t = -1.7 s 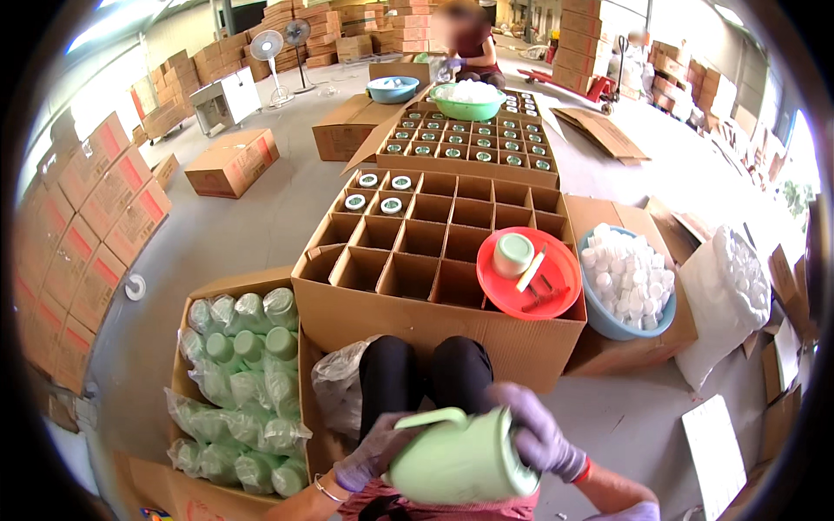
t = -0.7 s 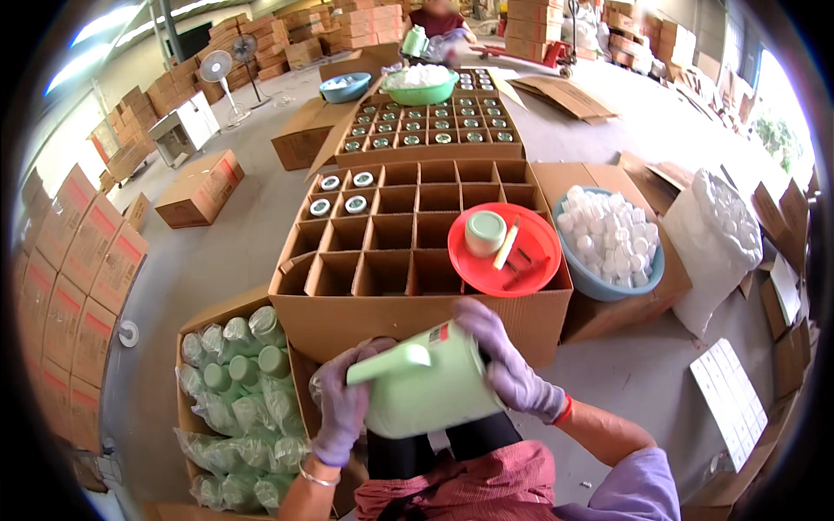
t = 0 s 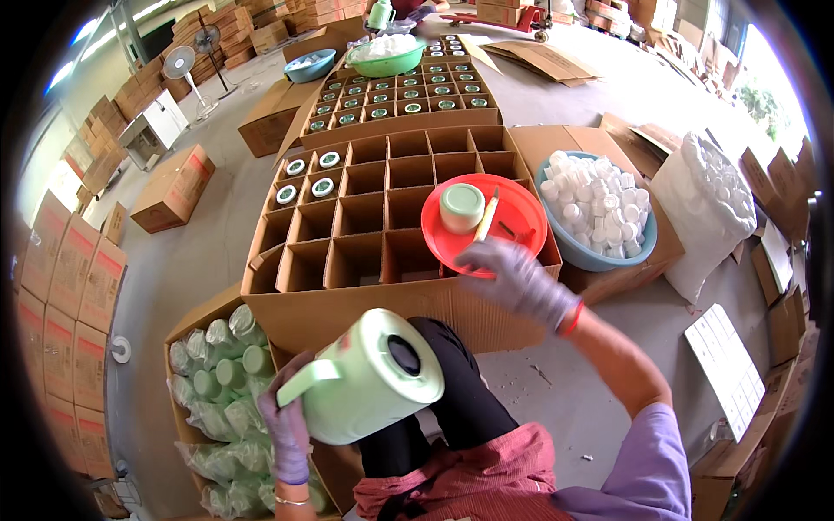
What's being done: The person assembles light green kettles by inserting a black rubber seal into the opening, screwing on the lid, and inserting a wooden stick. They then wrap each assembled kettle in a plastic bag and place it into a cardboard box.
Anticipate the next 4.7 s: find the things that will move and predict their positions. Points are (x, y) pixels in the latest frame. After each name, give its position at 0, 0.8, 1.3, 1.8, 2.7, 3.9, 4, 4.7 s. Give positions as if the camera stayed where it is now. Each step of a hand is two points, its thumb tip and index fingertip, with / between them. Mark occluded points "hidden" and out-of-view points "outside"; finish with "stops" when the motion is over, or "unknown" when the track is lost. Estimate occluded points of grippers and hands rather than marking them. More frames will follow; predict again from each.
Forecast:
light green kettle: (365, 380) (357, 382) (364, 371) (381, 379) (323, 359) (316, 323) (318, 322) (426, 445)
light green cup lid: (461, 207) (461, 207) (461, 207) (461, 207) (461, 207) (400, 264) (377, 299) (407, 392)
red-handled two-prong wrench: (516, 237) (438, 374) (464, 324) (442, 325) (507, 248) stops
left hand: (295, 375)/(305, 361) (307, 370)/(303, 359) (294, 367)/(309, 359) (319, 385)/(318, 368) (337, 409)/(325, 400) (312, 383)/(316, 371) (314, 382)/(319, 370) (384, 458)/(391, 437)
right hand: (463, 284)/(465, 269) (427, 373)/(416, 365) (441, 341)/(440, 340) (423, 343)/(427, 345) (572, 222)/(580, 204) (407, 273)/(411, 196) (398, 311)/(391, 231) (417, 399)/(378, 374)

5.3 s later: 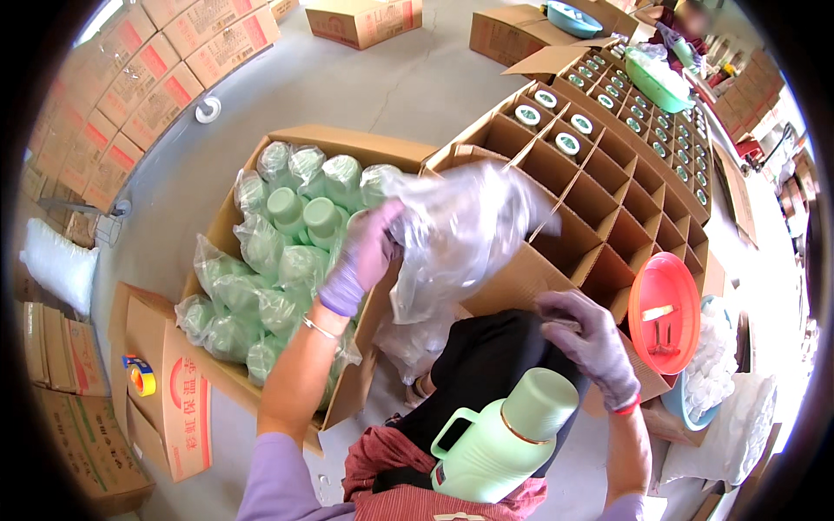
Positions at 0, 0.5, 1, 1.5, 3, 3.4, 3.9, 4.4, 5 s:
light green kettle: (493, 451) (493, 451) (493, 451) (476, 449) (245, 220) (239, 221) (238, 209) (219, 213) (227, 229)
clear plastic bag: (459, 234) (534, 200) (535, 342) (496, 429) (245, 205) (242, 204) (237, 204) (216, 212) (226, 230)
left hand: (407, 235)/(407, 216) (511, 284)/(479, 201) (473, 399)/(489, 369) (389, 466)/(407, 441) (265, 243)/(251, 238) (335, 207)/(330, 179) (244, 231)/(224, 208) (225, 243)/(200, 225) (313, 227)/(297, 200)
right hand: (541, 332)/(543, 301) (549, 246)/(541, 225) (570, 420)/(583, 406) (484, 512)/(494, 503) (500, 350)/(495, 330) (501, 352)/(498, 331) (498, 346)/(494, 325) (500, 343)/(497, 323) (494, 348)/(492, 328)

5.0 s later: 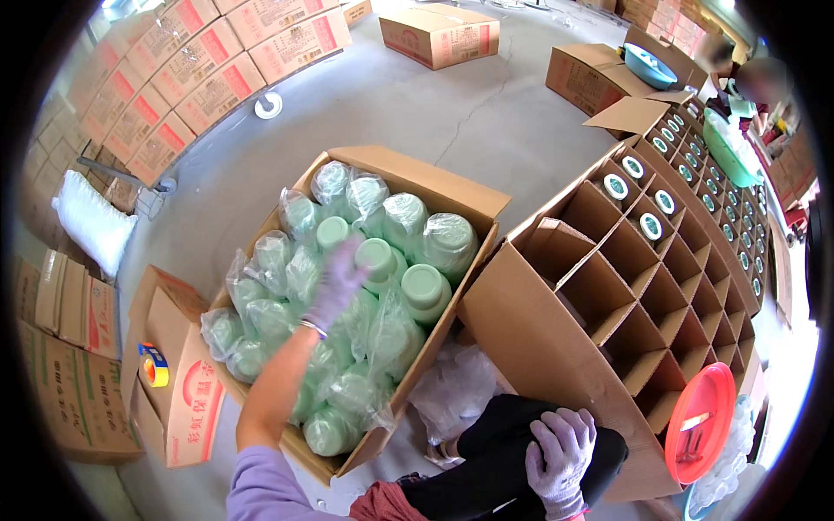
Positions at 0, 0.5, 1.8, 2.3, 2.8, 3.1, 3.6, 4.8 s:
light green kettle: (379, 277) (379, 277) (626, 407) (657, 463) (694, 480) (704, 483) (741, 452) (725, 449)
light green cup lid: (374, 259) (483, 267) (718, 396) stops
wooden-handled knife: (696, 421) (696, 421) (681, 405) (692, 467) (681, 473) (657, 509) (626, 514) outside
left hand: (368, 268)/(355, 236) (480, 287)/(480, 212) (552, 390)/(534, 329) (606, 440)/(655, 337) (639, 459)/(705, 414) (624, 471)/(698, 454) (626, 467)/(661, 490) (601, 460)/(648, 504)
right hand: (534, 445)/(539, 427) (518, 434)/(559, 394) (691, 401)/(691, 401) (711, 443)/(726, 418) (684, 465)/(706, 424) (649, 508)/(661, 494) outside/(632, 508) outside

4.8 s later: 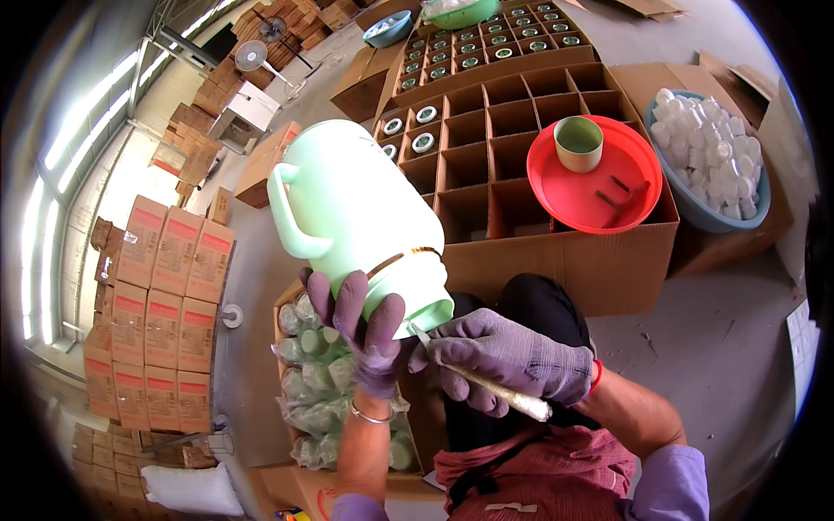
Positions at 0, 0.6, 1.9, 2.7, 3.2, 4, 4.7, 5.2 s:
light green kettle: (365, 221) (404, 221) (423, 290) (507, 383) (519, 407) (525, 388) stops
wooden-handled knife: (485, 382) (467, 409) (600, 178) stops
green kettle base with black plug: hidden hidden hidden (479, 331) (493, 358) (485, 250) (490, 165) (490, 165)
silver glass vacuum liner: (424, 143) (424, 143) (424, 143) (424, 143) (424, 143) (424, 143) (431, 147) (429, 226)
left hand: (425, 302)/(392, 296) (481, 297)/(409, 309) (309, 328)/(313, 281) (456, 414)/(460, 400) (428, 373)/(443, 344) (489, 314)/(477, 274) (461, 287)/(465, 260) (393, 238)/(430, 211)
right hand: (434, 342)/(430, 375) (439, 367)/(407, 378) (554, 257)/(549, 194) (494, 359)/(491, 340) (526, 362)/(518, 323) (470, 238)/(461, 213) (426, 143)/(417, 135) (437, 243)/(406, 190)

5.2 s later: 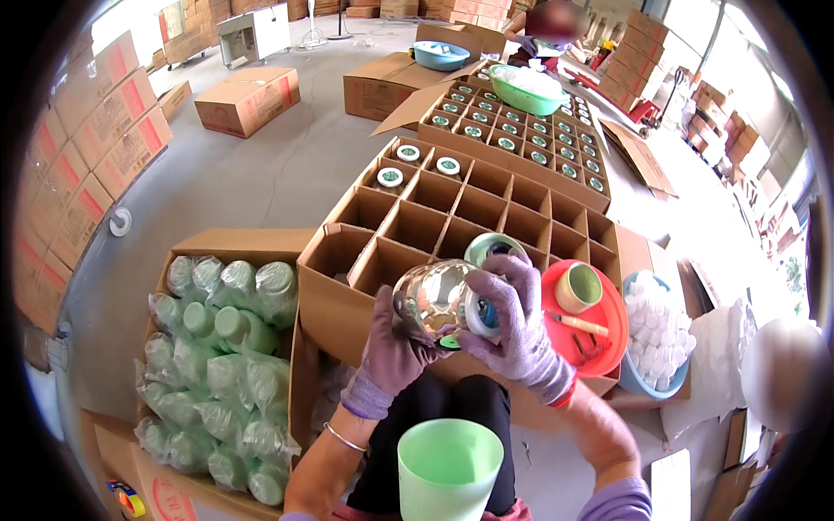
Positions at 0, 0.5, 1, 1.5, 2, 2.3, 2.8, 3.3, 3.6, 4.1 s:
light green kettle: (450, 472) (450, 472) (362, 498) (371, 474) (418, 458) (437, 490) (439, 485) (437, 476) (437, 476) (438, 489)
green kettle base with black plug: (494, 253) (494, 253) (494, 253) (494, 253) (494, 253) (494, 253) (494, 253) (488, 257) (430, 336) (459, 461)
silver glass vacuum liner: (440, 302) (439, 427) (428, 450) (416, 472) (413, 448) (435, 462) (443, 461) (439, 467) (439, 467) hidden
left hand: (379, 285)/(431, 278) (419, 421)/(418, 366) (318, 493)/(316, 467) (390, 496)/(380, 456) (427, 480)/(426, 420) (436, 479)/(433, 456) (449, 477)/(437, 449) (459, 424)/(453, 399) (412, 359)/(437, 318) (453, 495)/(452, 455)
right hand: (457, 333)/(472, 272) (509, 481)/(510, 437) outside/(440, 486) outside/(437, 446) (454, 502)/(464, 480) (592, 415)/(594, 408) (641, 364)/(654, 346) (487, 263)/(472, 243) (436, 357)/(443, 329) (482, 409)/(472, 387)

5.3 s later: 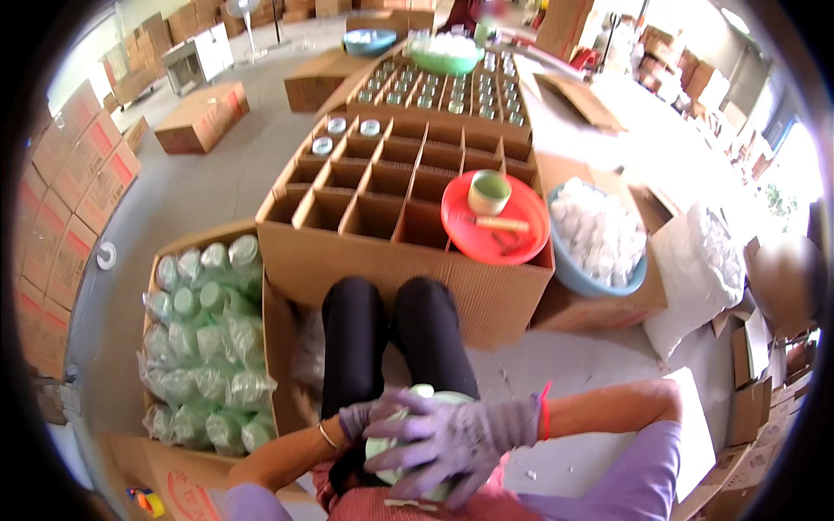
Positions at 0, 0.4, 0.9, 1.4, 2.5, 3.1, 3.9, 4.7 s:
light green kettle: (420, 443) (421, 402) (406, 333) (404, 310) (342, 328) (347, 327) (386, 370) (345, 304)
red-handled two-prong wrench: (508, 244) (508, 244) (508, 244) (508, 244) (502, 246) (444, 311) (464, 253) (506, 254)
green kettle base with black plug: (420, 436) (469, 391) (470, 328) (463, 307) (379, 304) (390, 312) (403, 321) hidden
left hand: (432, 421)/(450, 418) (378, 389)/(389, 375) (367, 303)/(378, 292) (362, 295)/(371, 286) (280, 306)/(282, 297) (295, 297)/(298, 289) (352, 384)/(352, 329) (313, 342)/(326, 339)
right hand: (450, 511)/(395, 494) (431, 389)/(421, 353) (470, 294)/(445, 265) (458, 285)/(441, 257) (498, 251)/(496, 245) (435, 304)/(431, 290) (479, 260)/(482, 248) (589, 263)/(605, 249)

